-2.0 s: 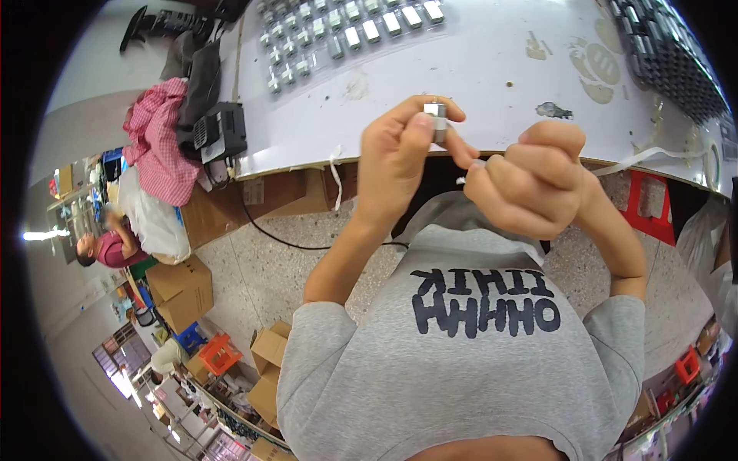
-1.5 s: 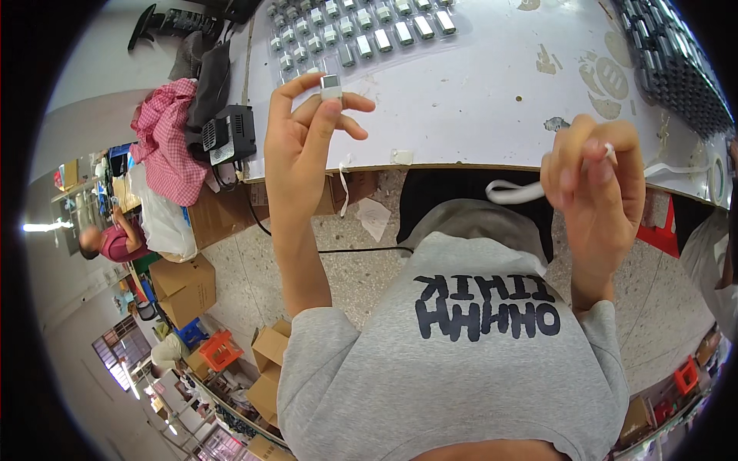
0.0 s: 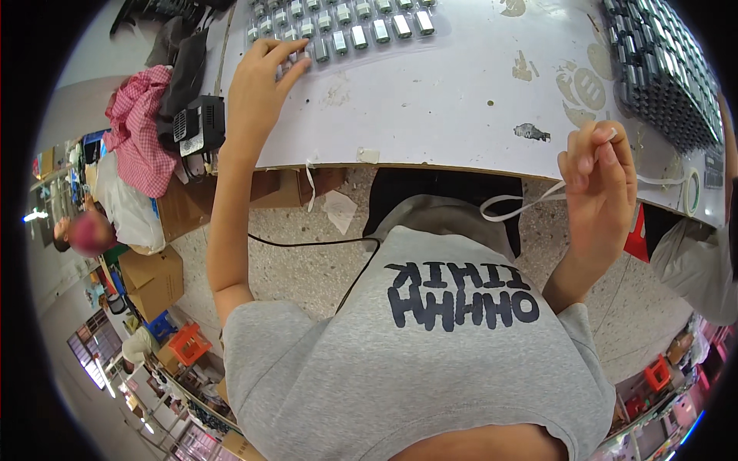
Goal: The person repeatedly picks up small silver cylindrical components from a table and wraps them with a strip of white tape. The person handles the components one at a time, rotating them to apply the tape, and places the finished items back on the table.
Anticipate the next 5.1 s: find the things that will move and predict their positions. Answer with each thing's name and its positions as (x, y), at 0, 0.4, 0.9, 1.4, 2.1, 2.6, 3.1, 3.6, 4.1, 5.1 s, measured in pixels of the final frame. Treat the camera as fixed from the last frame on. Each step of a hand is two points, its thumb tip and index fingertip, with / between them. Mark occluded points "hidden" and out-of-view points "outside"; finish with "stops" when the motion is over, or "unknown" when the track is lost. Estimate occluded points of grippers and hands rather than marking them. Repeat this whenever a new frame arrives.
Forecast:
small silver cylindrical motor: (321, 50) (321, 50) (321, 50) (321, 50) (307, 54) (316, 58) (544, 110) (544, 114) (541, 129) (554, 112)
strip of white tape: (542, 198) (553, 171) (630, 154) (629, 155) (579, 188) (585, 170) (524, 146) (532, 131) (575, 150) (538, 124)
left hand: (302, 63)/(302, 47) (254, 42)/(251, 34) outside outside (319, 63)/(311, 44) (307, 77)/(309, 56) (514, 146)/(514, 75) (497, 166)/(511, 100) (494, 175)/(520, 115) (521, 133)/(523, 118)
right hand: (606, 152)/(597, 138) (605, 134)/(594, 124) (650, 239)/(660, 217) (674, 214)/(670, 202) (654, 215)/(633, 208) (617, 169)/(604, 156) (543, 174)/(545, 166) (542, 148)/(550, 150) (517, 145)/(539, 152) (543, 145)/(554, 139)

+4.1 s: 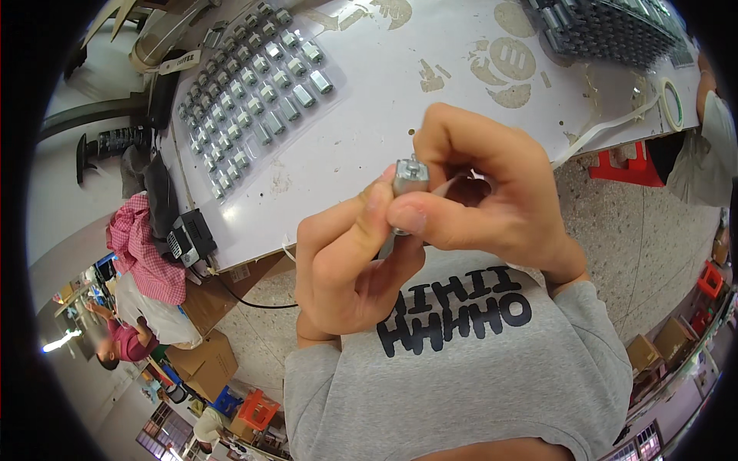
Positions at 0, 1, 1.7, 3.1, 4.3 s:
small silver cylindrical motor: (407, 191) (414, 167) (443, 145) (450, 157) (463, 172)
strip of white tape: (473, 176) (420, 171) hidden (503, 204) (507, 205)
left hand: (413, 224)/(380, 189) (401, 193)/(408, 167) (441, 186)/(399, 107) (441, 191)/(412, 113) (483, 213)/(428, 124)
right hand: (398, 210)/(433, 198) (432, 190)/(447, 174) (426, 179)/(441, 135) (449, 153)/(424, 180) (465, 178)/(475, 183)

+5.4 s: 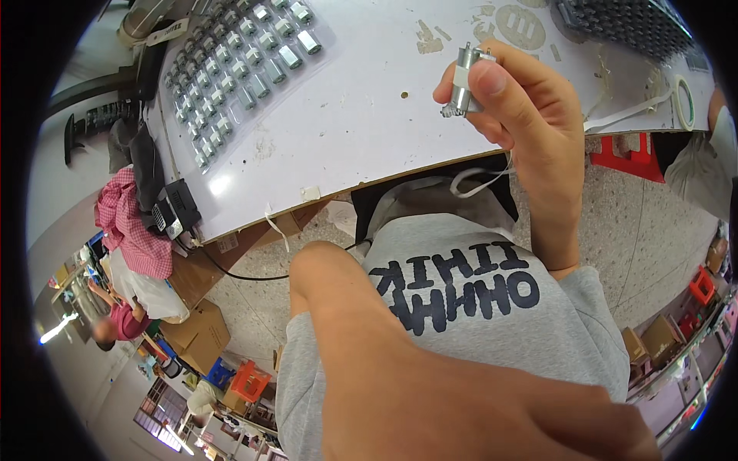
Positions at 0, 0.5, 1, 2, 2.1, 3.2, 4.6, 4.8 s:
small silver cylindrical motor: (465, 81) (473, 103) (431, 134) (454, 107) (452, 108) (378, 110) (227, 112) (232, 110)
strip of white tape: (479, 182) (486, 192) (495, 205) (521, 152) (516, 138) (443, 165) (462, 170) (462, 171)
left hand: outside/(608, 413) (446, 160)/(417, 66) (426, 162)/(430, 92) (457, 144)/(411, 49) (451, 138)/(413, 51) (382, 111)/(402, 96) (238, 122)/(234, 112) (241, 103)/(231, 90)
right hand: (486, 68)/(445, 94) (486, 94)/(456, 115) (479, 136)/(473, 154) (455, 135)/(467, 137) (453, 135)/(466, 136) (417, 129)/(413, 119) (468, 102)/(449, 57) (467, 112)/(447, 95)

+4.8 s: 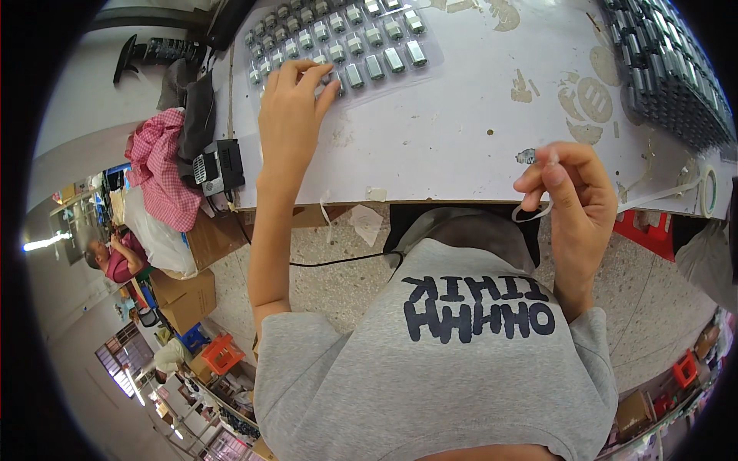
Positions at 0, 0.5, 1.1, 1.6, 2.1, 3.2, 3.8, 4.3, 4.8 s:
small silver cylindrical motor: (337, 84) (327, 95) (524, 139) (535, 158) (540, 151) (555, 152) (604, 165) (591, 185) (605, 197)
strip of white tape: (535, 214) (542, 212) (527, 172) (544, 169) hidden hidden hidden (611, 277) (622, 268)
left hand: (330, 85)/(325, 69) (327, 107)/(327, 86) (510, 156)/(508, 115) (511, 195)/(502, 144) (522, 190)/(543, 145) (534, 156)/(538, 107) (578, 176)/(590, 107) (584, 208)/(589, 128) (602, 235)/(602, 143)
right hand: (553, 169)/(539, 149) (581, 172)/(574, 166) (540, 188)/(537, 182) (558, 186)/(553, 183) (536, 159)/(552, 168) (571, 193)/(584, 189) (617, 214)/(597, 188) (618, 218)/(600, 226) (622, 219)/(605, 231)

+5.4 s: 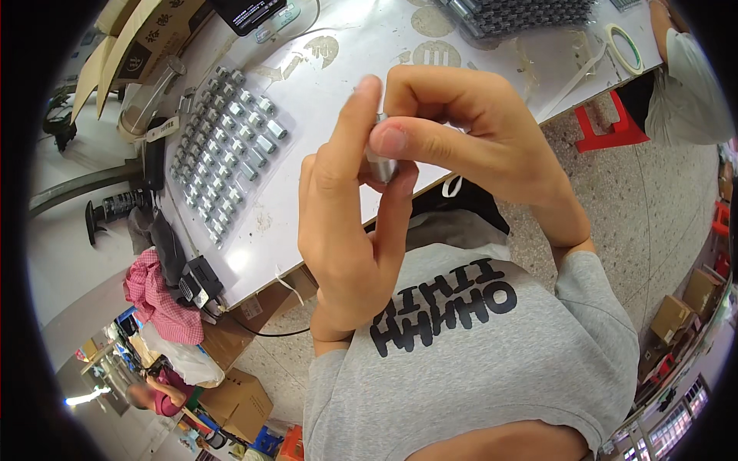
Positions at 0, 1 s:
strip of white tape: (452, 187) (467, 183)
left hand: (388, 163)/(354, 107) (393, 212)/(347, 121)
right hand: (377, 147)/(409, 148) (404, 162)/(413, 155)

